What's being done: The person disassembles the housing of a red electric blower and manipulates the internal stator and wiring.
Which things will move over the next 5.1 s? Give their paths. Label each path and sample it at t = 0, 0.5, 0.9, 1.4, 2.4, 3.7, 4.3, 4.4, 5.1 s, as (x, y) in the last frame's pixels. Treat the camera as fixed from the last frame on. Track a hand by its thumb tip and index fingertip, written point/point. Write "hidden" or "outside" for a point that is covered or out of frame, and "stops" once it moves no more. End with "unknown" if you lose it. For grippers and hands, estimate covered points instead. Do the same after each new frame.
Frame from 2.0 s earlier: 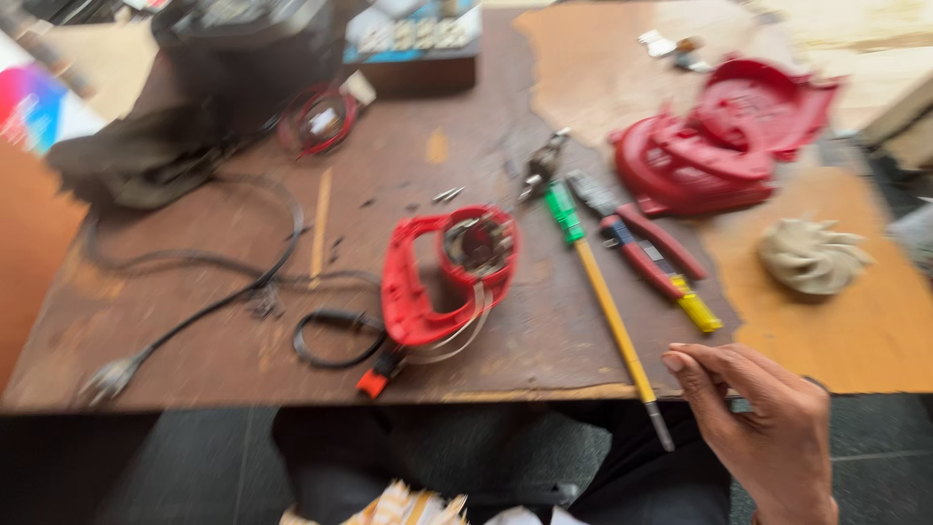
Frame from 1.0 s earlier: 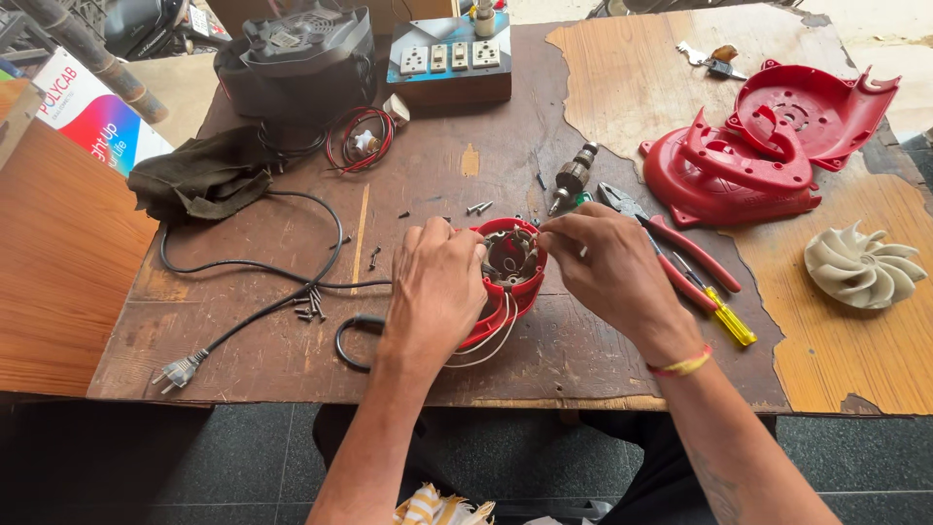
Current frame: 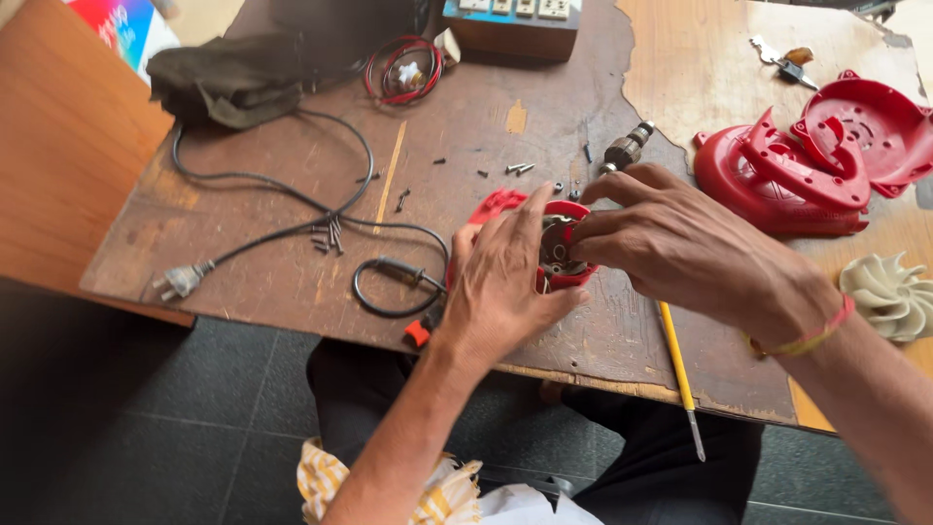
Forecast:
red motor housing with handle: (536, 241) (517, 231) (520, 236) (529, 233) (524, 259) (509, 250) (529, 255) (526, 253) (546, 243)
metal stator with wiring: (561, 245) (547, 240) (543, 247) (546, 249) (567, 269) (546, 261) (561, 275) (558, 273) (583, 260)
left hand: (583, 309)/(544, 183) (571, 309)/(511, 206) (574, 294)/(515, 208) (579, 294)/(516, 212) (494, 253)/(489, 203) (491, 229)/(475, 234) (520, 235)/(497, 236) (525, 233)/(497, 234) (552, 232)/(510, 246)
right hand: (618, 262)/(566, 261) (596, 268)/(549, 241) (592, 278)/(543, 243) (598, 256)/(566, 243) (579, 334)/(515, 262) (597, 321)/(600, 303) (547, 307)/(554, 273) (547, 291)/(552, 263) (549, 273)/(539, 248)

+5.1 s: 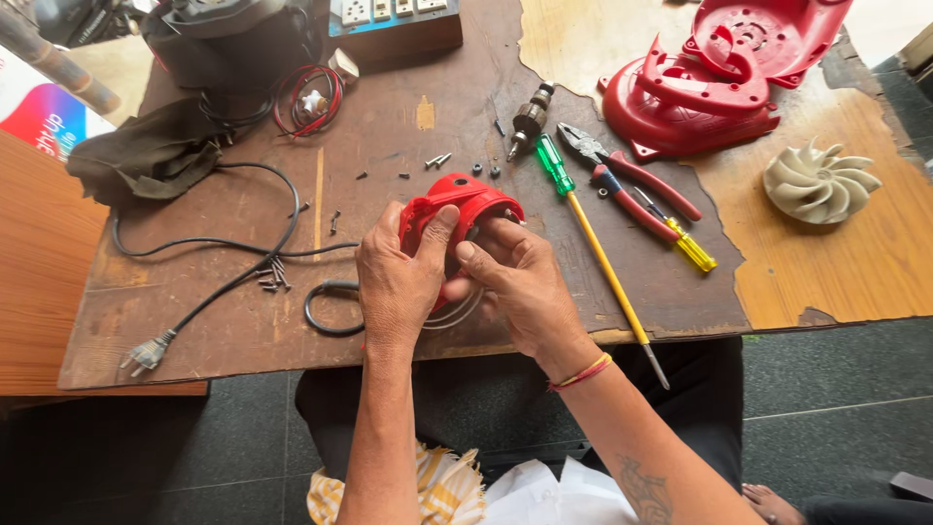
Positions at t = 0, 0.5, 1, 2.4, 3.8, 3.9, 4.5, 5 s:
red motor housing with handle: (461, 219) (465, 214) (454, 197) (468, 192) (446, 209) (455, 205) (459, 227) (455, 242)
metal stator with wiring: (493, 226) (500, 222) (491, 214) (497, 194) (466, 199) (474, 201) (476, 203) (471, 216)
left hand: (458, 208)/(429, 232) (454, 210)/(425, 228) (446, 203)/(408, 194) (466, 163)/(452, 168) (441, 158)/(427, 163) (450, 155)/(436, 162) (459, 155)/(441, 167) (460, 161)/(441, 172)
right hand: (464, 247)/(456, 226) (466, 240)/(460, 213) (453, 250)/(444, 231) (458, 225)/(453, 204) (471, 172)/(479, 157) (476, 171)/(486, 158) (488, 196)/(486, 156) (483, 202)/(488, 173)

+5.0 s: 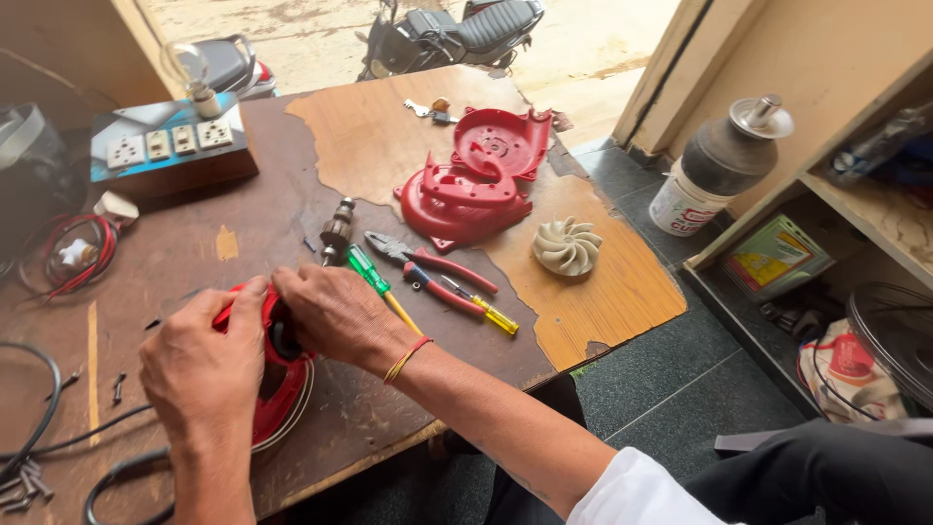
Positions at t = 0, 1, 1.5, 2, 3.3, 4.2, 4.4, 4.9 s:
red motor housing with handle: (274, 365) (252, 366) (256, 361) (249, 345) (238, 370) (234, 357) (235, 339) (192, 364)
metal stator with wiring: (286, 332) (253, 328) (249, 301) (243, 308) (225, 323) (271, 307) (270, 292) (241, 330)
left hand: (258, 283)/(240, 297) (211, 297)/(214, 319) (228, 314)/(226, 266) (214, 290)/(222, 269) (209, 317)/(218, 305) (151, 329)/(137, 284) (106, 335)/(154, 280) (95, 346)/(126, 302)
right hand: (298, 314)/(295, 286) (270, 308)/(273, 287) (256, 315)/(242, 259) (240, 367)/(264, 248) (194, 390)/(228, 298) (230, 358)/(254, 270) (242, 366)/(262, 243) (220, 413)/(210, 299)

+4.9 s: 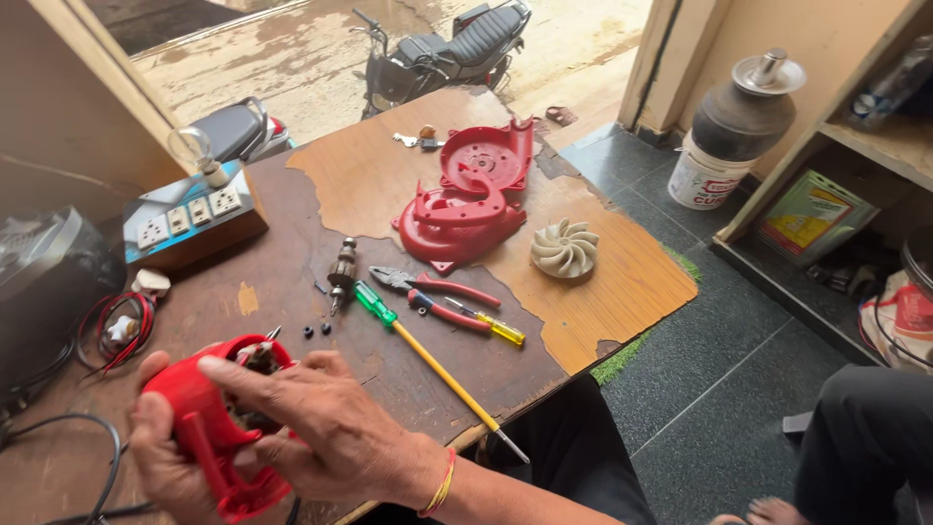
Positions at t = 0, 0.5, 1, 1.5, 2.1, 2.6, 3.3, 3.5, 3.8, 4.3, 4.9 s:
red motor housing with handle: (219, 420) (232, 404) (251, 410) (224, 392) (223, 418) (204, 436) (205, 416) (197, 420) (236, 384) (241, 395) (247, 387)
metal stator with wiring: (259, 382) (269, 383) (280, 383) (267, 360) (255, 393) (233, 409) (245, 399) (265, 393) (290, 390) (289, 409) (286, 392)
left hand: (136, 413)/(160, 368) (172, 367)/(172, 350) (174, 364)/(196, 339) (164, 350)/(190, 327) (152, 374)/(184, 346) (116, 398)/(156, 366) (133, 396)/(155, 358) (142, 411)/(143, 368) (169, 376)/(193, 339) (187, 383)/(196, 354) (190, 375)/(199, 358)
right hand: (242, 465)/(220, 362) (253, 460)/(223, 355) (268, 447)/(220, 345) (248, 446)/(232, 316) (242, 474)/(195, 359) (275, 462)/(263, 440) (250, 465)/(221, 413) (262, 415)/(232, 416) (262, 417)/(251, 425) (272, 417)/(255, 425) (280, 405)/(268, 410)

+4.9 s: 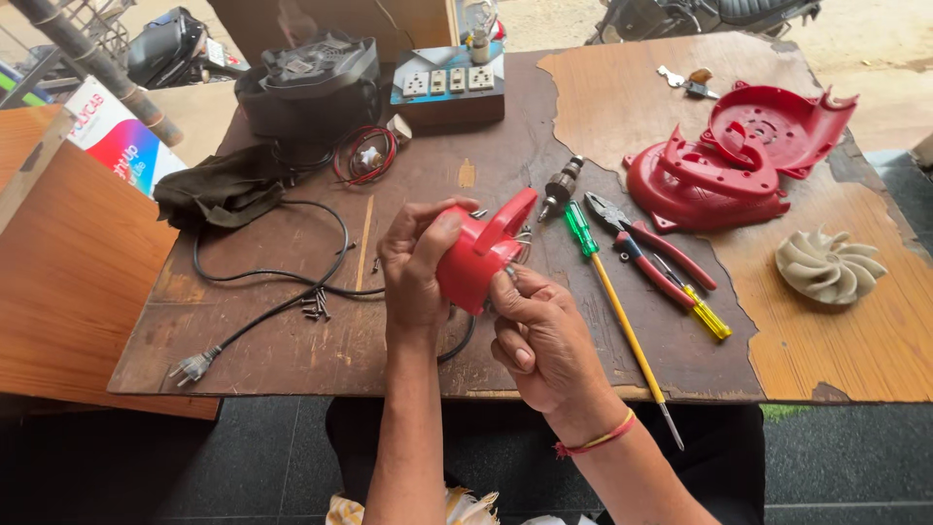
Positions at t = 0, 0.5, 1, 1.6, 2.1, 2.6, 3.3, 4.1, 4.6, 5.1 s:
red motor housing with handle: (481, 255) (388, 220) (421, 237) (469, 219) (472, 227) (391, 291) (374, 321) (408, 299) (425, 305) (423, 302)
metal stator with wiring: (507, 274) (528, 243) (562, 302) (570, 299) (556, 300) (566, 298) (581, 309) (547, 289) stops
left hand: (448, 226)/(456, 216) (312, 236)/(335, 228) (350, 204)/(386, 199) (420, 150)/(437, 166) (467, 193)/(465, 177) (343, 292)/(317, 263) (314, 321)/(298, 304) (360, 321)/(333, 295) (372, 313)/(347, 296) (367, 311)/(345, 300)
right hand: (501, 282)/(487, 281) (552, 270)/(531, 263) (574, 318)/(556, 304) (572, 317)/(556, 297) (544, 328)/(540, 310) (559, 318)/(568, 305) (577, 334)/(580, 308) (410, 388)/(415, 342) (439, 374)/(401, 336) (427, 372)/(408, 337)

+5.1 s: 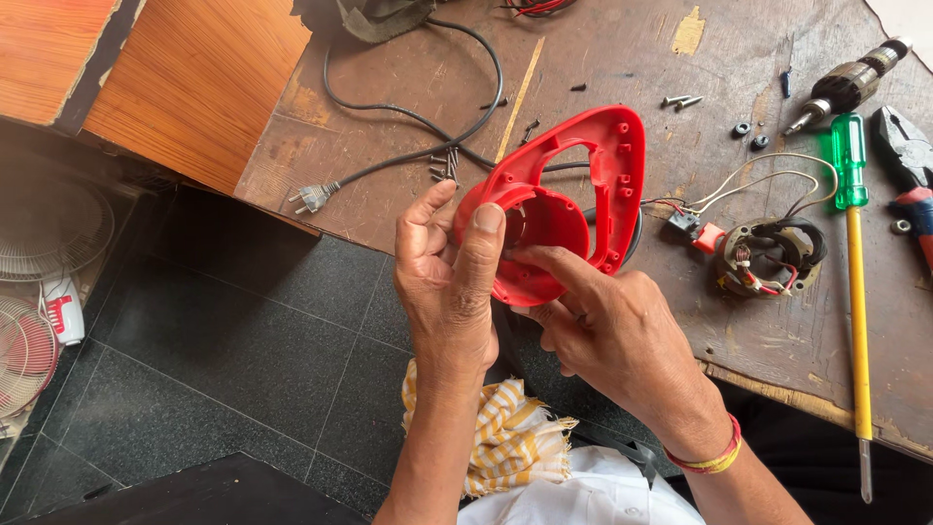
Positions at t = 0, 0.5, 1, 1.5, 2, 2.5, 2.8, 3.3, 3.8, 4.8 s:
red motor housing with handle: (554, 207) (547, 210) outside outside outside stops
metal stator with wiring: (770, 258) (770, 258) (770, 258) (770, 258) (770, 258) (770, 258) (775, 265) (740, 233) (657, 192) (719, 238)
left hand: (487, 221)/(457, 189) (463, 218)/(439, 188) outside outside outside (697, 299)/(734, 217) (765, 316)/(805, 211) (748, 289)/(722, 170) (625, 197)/(647, 175) (695, 285)/(703, 231)
right hand: (543, 309)/(527, 256) (522, 311)/(517, 251) (610, 265)/(615, 247) (605, 284)/(613, 283) (611, 283)/(625, 292) outside outside (913, 302)/(901, 293) (904, 299)/(896, 292) (760, 259)/(781, 228)

